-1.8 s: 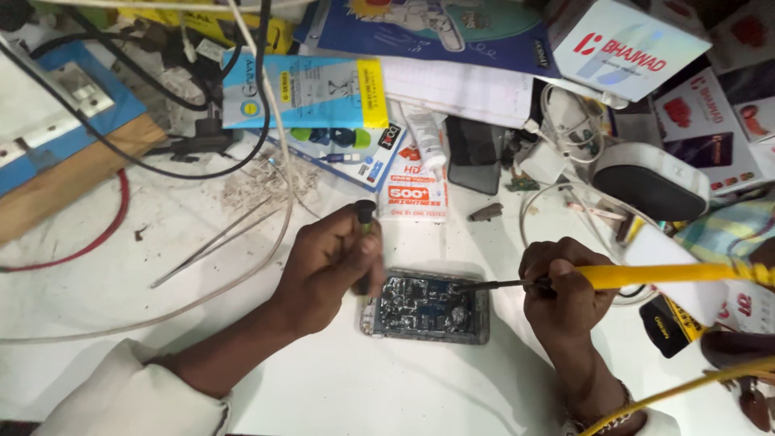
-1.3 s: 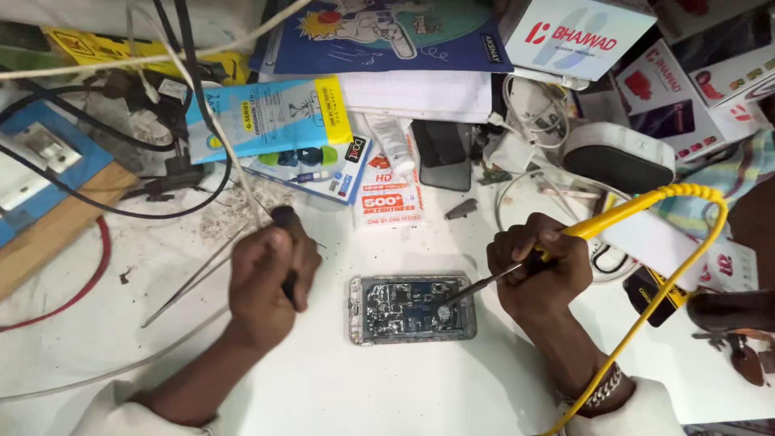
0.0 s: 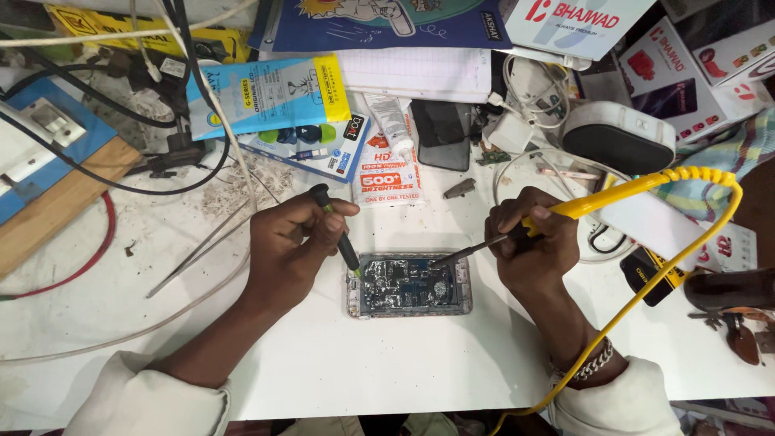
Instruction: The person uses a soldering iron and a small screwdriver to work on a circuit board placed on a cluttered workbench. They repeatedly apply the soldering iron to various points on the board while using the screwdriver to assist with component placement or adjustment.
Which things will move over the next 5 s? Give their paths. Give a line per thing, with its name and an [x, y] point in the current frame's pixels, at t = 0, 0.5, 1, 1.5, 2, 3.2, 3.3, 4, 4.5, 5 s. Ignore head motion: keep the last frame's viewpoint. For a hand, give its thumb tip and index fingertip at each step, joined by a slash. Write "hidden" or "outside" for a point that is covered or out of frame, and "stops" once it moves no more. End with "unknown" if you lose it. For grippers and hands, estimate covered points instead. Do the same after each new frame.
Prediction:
yellow soldering iron: [563, 212] [559, 215] [557, 219] [559, 222] [542, 226] [536, 227] stops
small black and green screwdriver: [339, 235] [348, 234] [341, 237] [347, 238] [351, 249] [352, 233] [351, 233] [354, 235] [348, 234] [345, 228]
left hand: [340, 221]/[351, 214] [351, 227]/[352, 221] [350, 217]/[326, 240] [357, 224]/[337, 239] [356, 232]/[340, 249] [362, 220]/[338, 239] [362, 220]/[339, 237] [361, 227]/[347, 237] [359, 224]/[339, 237] [352, 218]/[339, 232]
right hand: [544, 211]/[518, 232] [538, 216]/[513, 237] [532, 222]/[520, 243] [514, 232]/[515, 246] [504, 234]/[496, 249] [503, 235]/[485, 245] stops

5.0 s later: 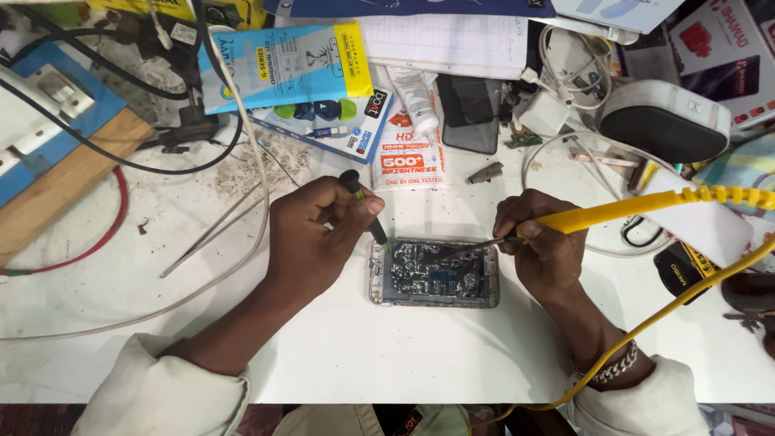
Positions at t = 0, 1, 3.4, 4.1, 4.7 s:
yellow soldering iron: [564, 222] [570, 226] hidden [579, 232] [638, 227]
small black and green screwdriver: [368, 214] [384, 230] hidden [356, 218] [347, 214]
left hand: [376, 204]/[361, 218] [394, 230]/[381, 225] unknown
right hand: [532, 230]/[509, 233] [535, 228]/[518, 240] [561, 251]/[543, 253] [556, 237]/[528, 252] [654, 213]/[602, 239]

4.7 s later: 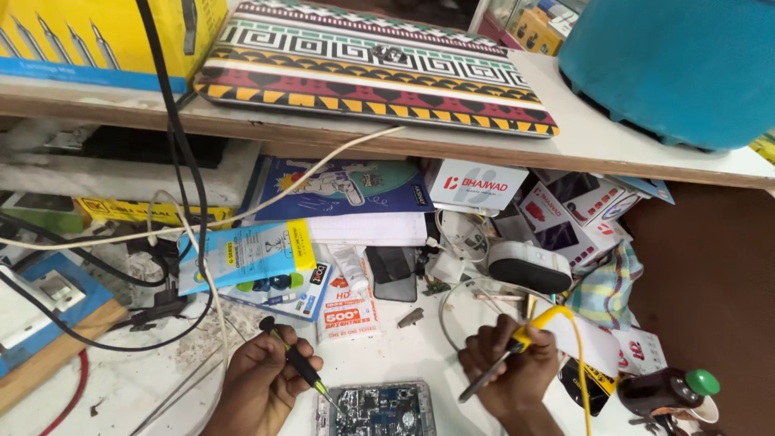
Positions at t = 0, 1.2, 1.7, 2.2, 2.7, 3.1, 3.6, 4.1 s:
yellow soldering iron: [521, 338] [492, 375] [478, 380] [475, 379] [470, 385] [471, 394] [475, 388] [475, 377]
small black and green screwdriver: [299, 361] [334, 386] [326, 377] [330, 379] [334, 368] [335, 374] [331, 377] [327, 368]
left hand: [278, 343]/[294, 342] [343, 389]/[345, 387] [332, 382]/[336, 382] [338, 383]/[341, 384] [342, 374]/[343, 376] [343, 375]/[343, 375] [339, 378]/[341, 379] [329, 367]/[335, 368]
right hand: [528, 326]/[500, 351] [455, 371]/[454, 382] [441, 373]/[443, 389] [441, 375]/[443, 390] [435, 383]/[442, 392] [433, 383]/[436, 395] [436, 379]/[439, 393] [440, 371]/[440, 384]

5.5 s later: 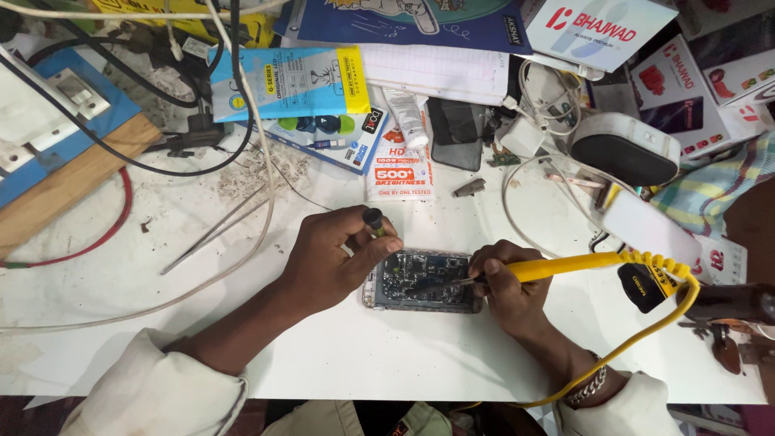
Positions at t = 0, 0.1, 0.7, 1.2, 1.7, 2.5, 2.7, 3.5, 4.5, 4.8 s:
left hand: [397, 244]/[389, 241] [397, 244]/[390, 241] [400, 247]/[389, 243] [401, 247]/[389, 242] [401, 249]/[388, 244] [399, 247]/[388, 244] [394, 242]/[389, 235] [390, 251]/[398, 202] [378, 235]/[375, 177] [376, 240]/[382, 192]

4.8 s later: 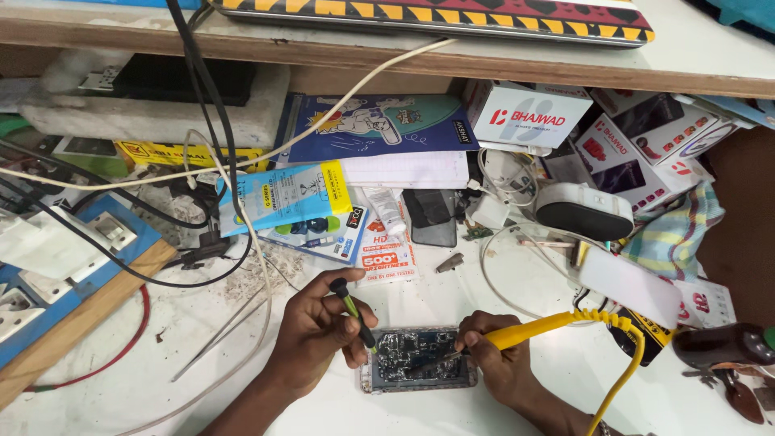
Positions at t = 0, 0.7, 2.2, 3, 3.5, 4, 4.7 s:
small black and green screwdriver: [356, 316] [353, 323] [329, 336] [349, 326] [356, 325] [370, 333] [369, 332]
left hand: [356, 320]/[360, 275] [342, 305]/[356, 311] [322, 289]/[346, 317] [331, 298]/[348, 313] [354, 316]/[360, 321] [376, 334]/[381, 333] [379, 339]/[379, 330]

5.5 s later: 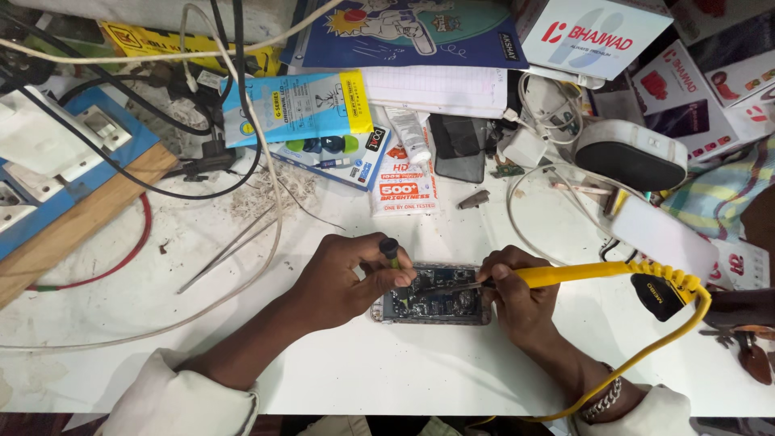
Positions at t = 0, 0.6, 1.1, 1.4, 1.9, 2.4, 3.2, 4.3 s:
yellow soldering iron: [538, 276] [537, 276] [535, 278] [536, 279] [535, 283] [531, 293] [537, 278] [539, 273]
small black and green screwdriver: [396, 266] [394, 269] [393, 268] [393, 267] [394, 269] [394, 269] [396, 269] [387, 252]
left hand: [407, 279]/[404, 269] [408, 280]/[404, 273] [407, 280]/[403, 273] [407, 278]/[401, 272] [408, 278]/[402, 273] [408, 280]/[402, 273] [409, 277]/[401, 271] [395, 249]/[387, 250]
right hand: [499, 267]/[497, 281] [499, 266]/[496, 280] [495, 263]/[493, 280] [495, 265]/[490, 281] [495, 269]/[491, 286] [488, 278]/[482, 293] [499, 264]/[495, 280] [499, 259]/[493, 278]

